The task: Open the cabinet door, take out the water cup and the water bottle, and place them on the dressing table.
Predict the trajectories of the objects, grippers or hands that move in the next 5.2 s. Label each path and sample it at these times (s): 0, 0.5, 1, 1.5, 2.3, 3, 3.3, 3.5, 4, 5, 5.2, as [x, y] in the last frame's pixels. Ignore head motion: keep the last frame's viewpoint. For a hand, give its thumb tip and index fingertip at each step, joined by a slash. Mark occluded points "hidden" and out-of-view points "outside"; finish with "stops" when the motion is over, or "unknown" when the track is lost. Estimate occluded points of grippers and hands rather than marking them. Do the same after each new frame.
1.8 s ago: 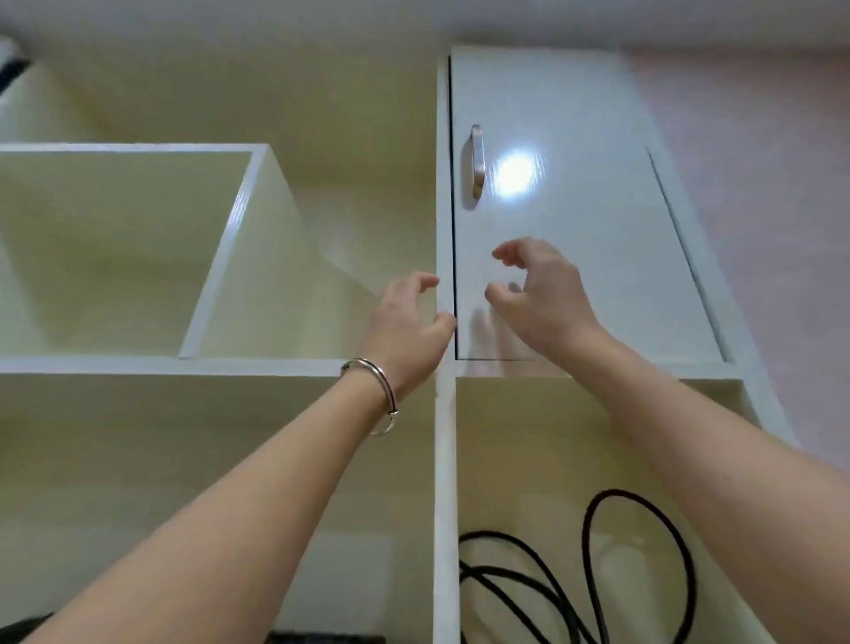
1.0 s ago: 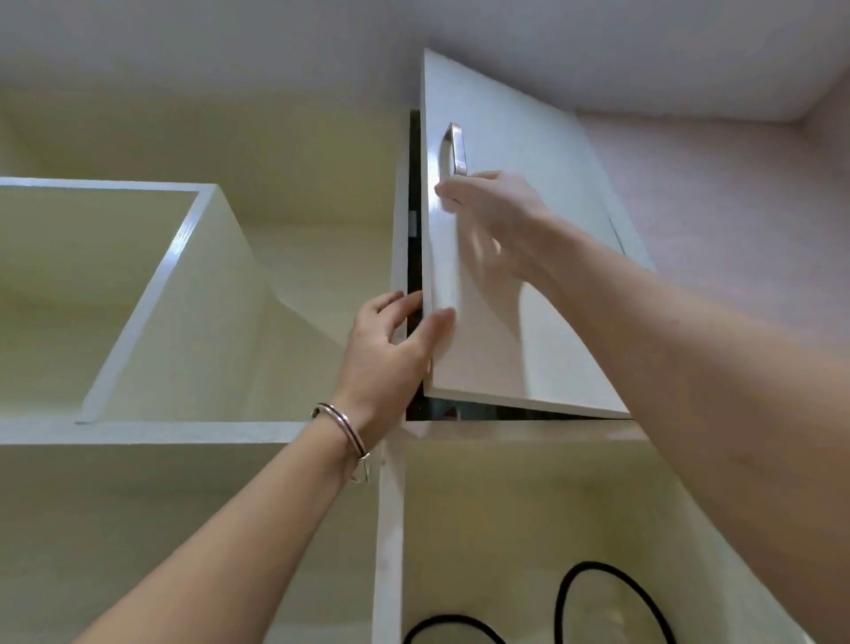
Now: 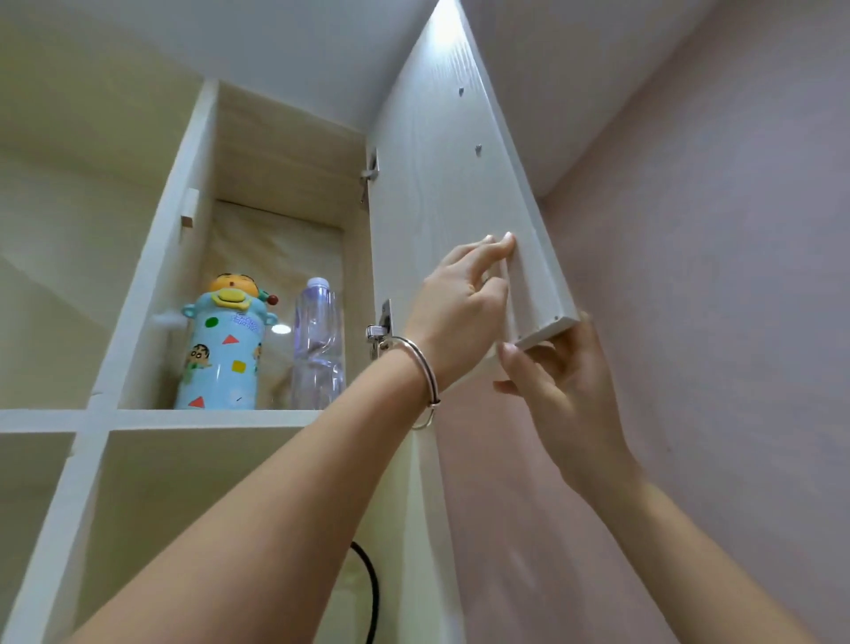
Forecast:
white cabinet door with metal handle: [449, 199] [450, 207] [464, 242] [464, 242] [464, 242] [464, 242] hidden hidden hidden hidden hidden
blue cartoon water cup: [223, 348] [223, 348] [223, 348] [223, 348] [228, 345] outside hidden hidden hidden hidden hidden
clear plastic water bottle: [317, 348] [317, 348] [317, 348] [314, 346] [319, 328] [256, 242] outside hidden hidden hidden hidden
left hand: [491, 269]/[513, 228] [411, 356]/[442, 342] [166, 359]/[179, 350] [187, 366]/[198, 341] [264, 359]/[187, 320] [83, 203]/outside unknown
right hand: [497, 343]/[523, 331] [478, 336]/[516, 330] [302, 391]/[303, 376] [290, 366]/[345, 324] [290, 330]/[343, 289] [203, 246]/[295, 210] outside unknown

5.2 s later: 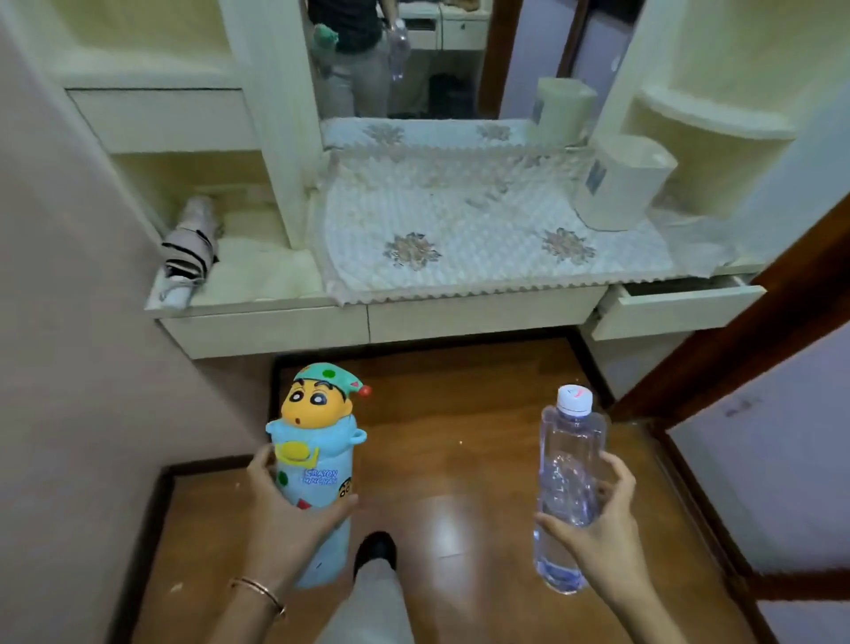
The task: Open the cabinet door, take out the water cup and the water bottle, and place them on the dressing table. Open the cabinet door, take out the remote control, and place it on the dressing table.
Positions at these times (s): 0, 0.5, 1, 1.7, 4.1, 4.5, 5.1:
blue cartoon water cup: [316, 471] [272, 314] [322, 189] [354, 186] hidden hidden hidden
clear plastic water bottle: [568, 491] [458, 322] [438, 184] [406, 177] hidden hidden hidden
left hand: [357, 498]/[287, 437] [303, 332]/[250, 291] [348, 207]/[303, 171] [380, 200]/[347, 178] unknown
right hand: [534, 521]/[589, 445] [432, 351]/[474, 292] [412, 204]/[449, 165] [386, 198]/[407, 161] unknown

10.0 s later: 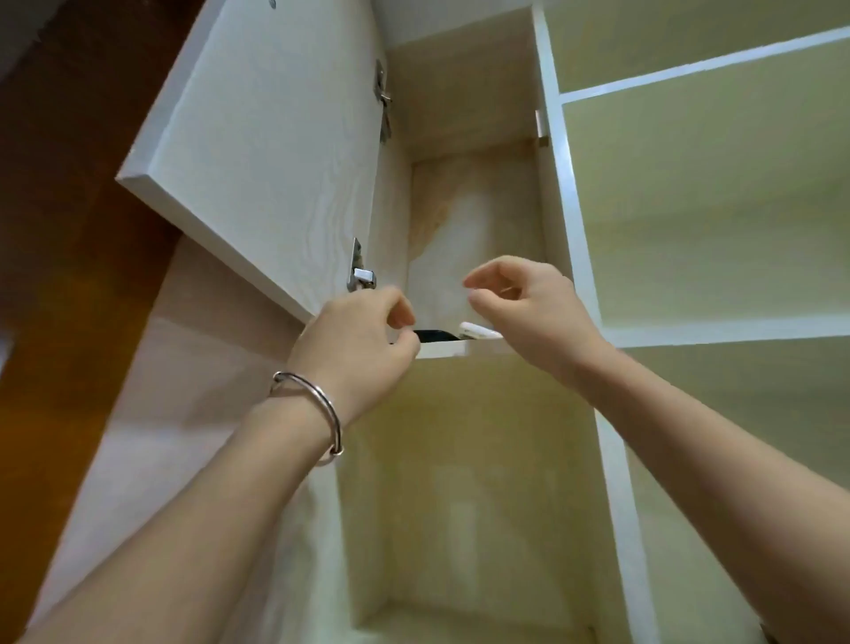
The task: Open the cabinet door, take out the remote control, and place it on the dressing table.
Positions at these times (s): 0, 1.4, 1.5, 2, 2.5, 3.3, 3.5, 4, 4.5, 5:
black remote control: [433, 336] [433, 336] [432, 338] [461, 297] [425, 402] hidden hidden hidden hidden hidden
white and red remote control: [481, 332] [498, 263] [504, 248] [513, 255] [643, 338] hidden hidden hidden hidden hidden
left hand: [405, 322]/[413, 318] [446, 324]/[430, 333] [471, 334]/[448, 346] [480, 302]/[457, 313] [477, 373]/[455, 363] unknown
right hand: [470, 286]/[452, 281] [473, 247]/[487, 263] [475, 224]/[494, 246] [465, 241]/[499, 255] [592, 336]/[606, 294] unknown

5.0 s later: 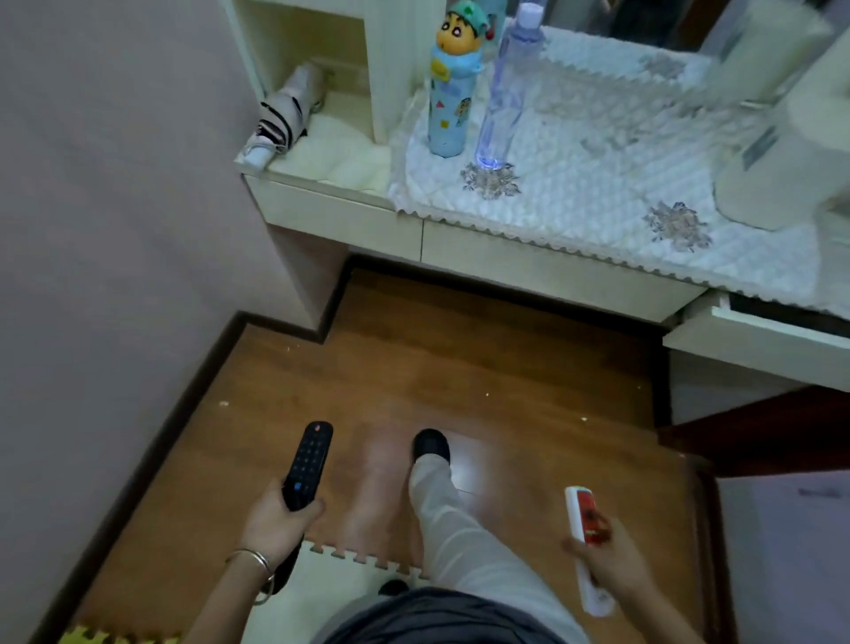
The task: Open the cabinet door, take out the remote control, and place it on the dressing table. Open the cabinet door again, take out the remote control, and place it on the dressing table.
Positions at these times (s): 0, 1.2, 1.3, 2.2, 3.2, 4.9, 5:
black remote control: [296, 505] [525, 145] [536, 144] [539, 155] [544, 148] hidden hidden
white and red remote control: [588, 548] [595, 166] [601, 157] [581, 154] [581, 157] hidden hidden
left hand: [322, 503]/[302, 493] [541, 159]/[527, 151] [553, 156]/[534, 150] [550, 157]/[526, 144] [597, 262]/[599, 272] outside outside
right hand: [564, 550]/[579, 526] [577, 176]/[603, 174] [582, 168]/[605, 166] [563, 164]/[590, 149] [615, 358]/[625, 373] outside outside

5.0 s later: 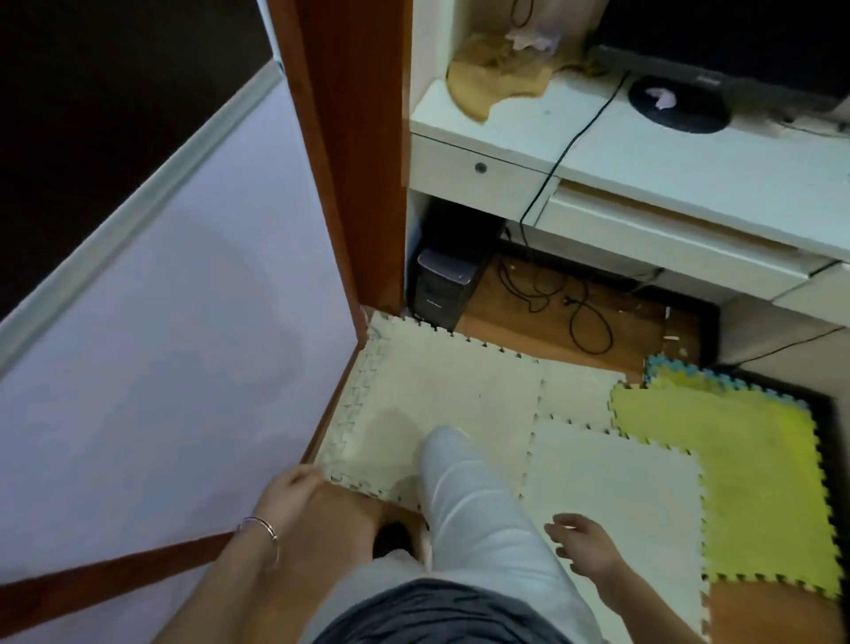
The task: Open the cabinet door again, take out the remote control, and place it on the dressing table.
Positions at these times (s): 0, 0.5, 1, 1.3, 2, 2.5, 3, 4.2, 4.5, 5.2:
left hand: [327, 482]/[330, 489] [361, 342]/[364, 342] [388, 239]/[392, 244] [414, 194]/[417, 201] outside unknown
right hand: [547, 531]/[550, 525] [555, 363]/[555, 368] [559, 269]/[562, 274] [555, 261]/[557, 268] outside unknown

